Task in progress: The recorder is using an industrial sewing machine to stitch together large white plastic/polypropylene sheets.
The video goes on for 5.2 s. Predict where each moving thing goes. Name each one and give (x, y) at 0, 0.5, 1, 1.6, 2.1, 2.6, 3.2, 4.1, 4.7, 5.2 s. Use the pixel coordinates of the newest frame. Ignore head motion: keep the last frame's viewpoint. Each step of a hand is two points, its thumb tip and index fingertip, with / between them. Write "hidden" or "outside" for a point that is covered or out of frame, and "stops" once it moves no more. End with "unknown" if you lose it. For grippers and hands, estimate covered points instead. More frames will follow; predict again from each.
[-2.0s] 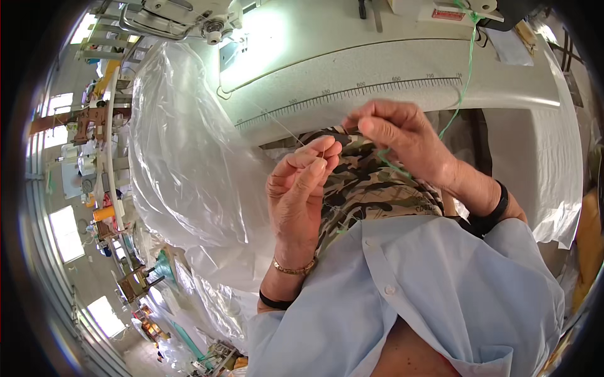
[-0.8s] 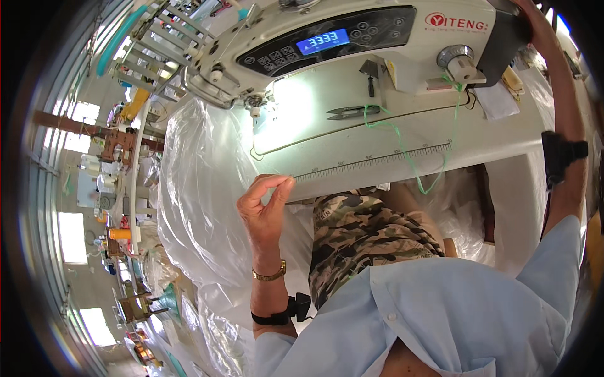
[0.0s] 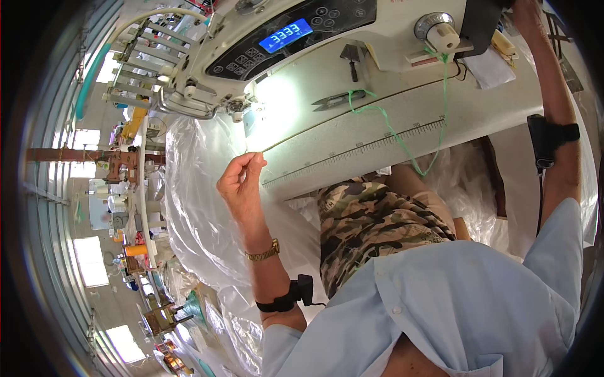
white sewing thread: (255, 150) (281, 170) (286, 175) (253, 126) (250, 125) (249, 122) stops
left hand: (259, 155)/(259, 158) (292, 174)/(290, 176) (283, 179)/(283, 176) (248, 126)/(250, 127) (245, 124)/(249, 125) (244, 124)/(248, 125) (243, 121)/(246, 121) (242, 121)/(245, 121) (241, 118)/(246, 131) (244, 118)/(250, 125)

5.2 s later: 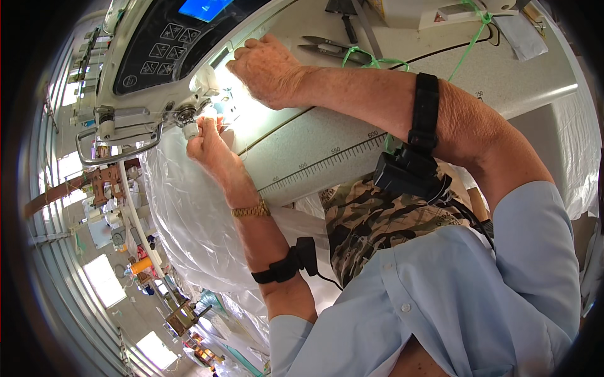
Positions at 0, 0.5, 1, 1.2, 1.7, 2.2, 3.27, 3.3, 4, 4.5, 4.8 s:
white sewing thread: (213, 114) (218, 107) (223, 106) (226, 107) (234, 98) (240, 108) (227, 111) stops
left hand: (208, 116)/(217, 122) (211, 114)/(217, 115) (214, 110)/(217, 109) (214, 113)/(219, 111) (226, 112)/(224, 103) (236, 114)/(234, 114) (215, 118)/(219, 117) (216, 118)/(219, 116) (218, 119)/(220, 116) stops
right hand: (250, 80)/(247, 73) (235, 97)/(227, 85) (235, 100)/(227, 88) (240, 100)/(235, 90) (247, 109)/(245, 96) (248, 111)/(246, 100) (258, 91)/(247, 82) (258, 90)/(248, 81) (254, 80)/(246, 72) (255, 84)/(247, 73) (259, 78)/(247, 73)

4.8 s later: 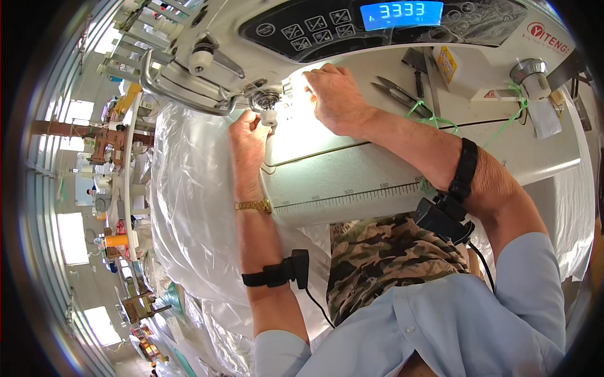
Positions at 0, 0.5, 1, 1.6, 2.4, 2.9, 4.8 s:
black thread snips on a green cord: (402, 97) (402, 97) (402, 97) (402, 97) (402, 97) (402, 97) (314, 114)
white sewing thread: (276, 121) (278, 117) (283, 112) (283, 111) (283, 111) (285, 112) (299, 118)
left hand: (266, 120)/(268, 117) (272, 116)/(272, 119) (276, 115)/(278, 114) (279, 115)/(280, 112) (278, 112)/(278, 114) (282, 117)/(279, 116) (287, 116)/(286, 120)
right hand: (320, 98)/(309, 89) (319, 96)/(313, 90) (322, 95)/(315, 87) (324, 95)/(315, 87) (325, 95)/(318, 86) (330, 95)/(321, 78) (330, 124)/(321, 101)

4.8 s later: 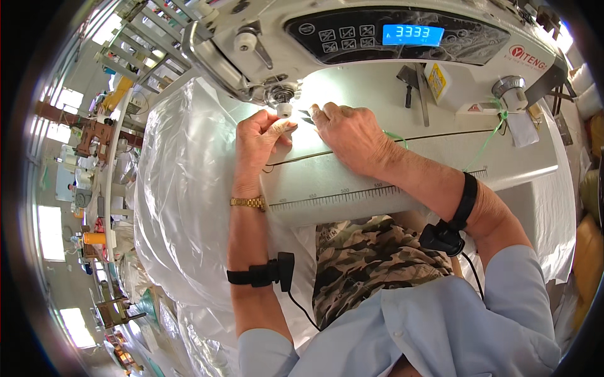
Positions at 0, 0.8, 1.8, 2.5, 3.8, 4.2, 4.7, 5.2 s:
black thread snips on a green cord: (313, 120) (315, 118) (337, 93) (302, 120) (313, 115) stops
white sewing thread: (296, 123) (296, 124) (275, 120) (284, 121) (275, 120) stops
left hand: (286, 120)/(284, 124) (285, 120)/(279, 130) (270, 119)/(268, 122) (279, 122)/(279, 124) (271, 119)/(269, 118) stops
right hand: (327, 130)/(320, 108) (329, 125)/(326, 115) (349, 104)/(350, 101) (323, 133)/(319, 121) (324, 123)/(326, 119) (323, 123)/(330, 124) stops

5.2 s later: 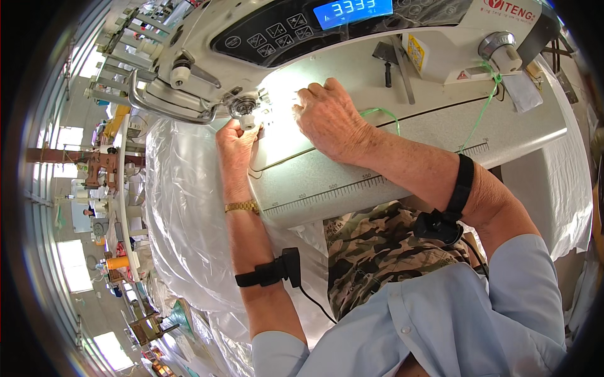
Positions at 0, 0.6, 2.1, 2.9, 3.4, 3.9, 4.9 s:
black thread snips on a green cord: (296, 111) (326, 97) stops
white sewing thread: (261, 123) (268, 119) (238, 105) (247, 123) (256, 118) (268, 112) (259, 113)
left hand: (258, 122)/(256, 124) (263, 120)/(258, 124) (224, 114)/(225, 113) (237, 127)/(249, 129) (236, 121)/(242, 120) (257, 117)/(257, 116) (241, 116)/(247, 116)
right hand: (308, 120)/(313, 118) (296, 119)/(294, 113) (293, 154)/(291, 152) (268, 141)/(263, 122) (273, 112)/(278, 117) (274, 112)/(279, 118) (265, 117)/(271, 121)

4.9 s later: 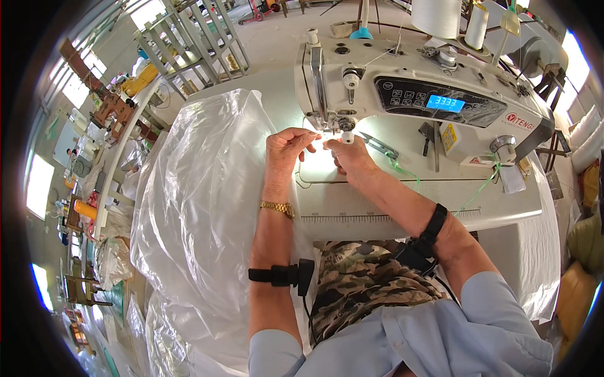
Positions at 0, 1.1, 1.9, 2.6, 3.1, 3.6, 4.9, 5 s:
white sewing thread: (323, 138) (321, 134) (330, 138) (302, 127) hidden hidden hidden hidden
large translucent white plastic sheet: (200, 207) (200, 207) (200, 207) (200, 207) (200, 207) (220, 285) (239, 312) (239, 312)
left hand: (311, 132)/(314, 135) (304, 132)/(308, 133) (316, 140)/(318, 142) (283, 123)/(292, 132) (250, 261)/(252, 253) (215, 318)/(210, 310) (268, 350)/(251, 366) (269, 351)/(252, 367)
right hand: (323, 143)/(328, 148) (324, 135)/(328, 140) (340, 142)/(340, 145) (428, 198)/(426, 194) (325, 260)/(323, 244) (316, 361)/(303, 349) (266, 167)/(259, 162) (266, 165)/(258, 160)

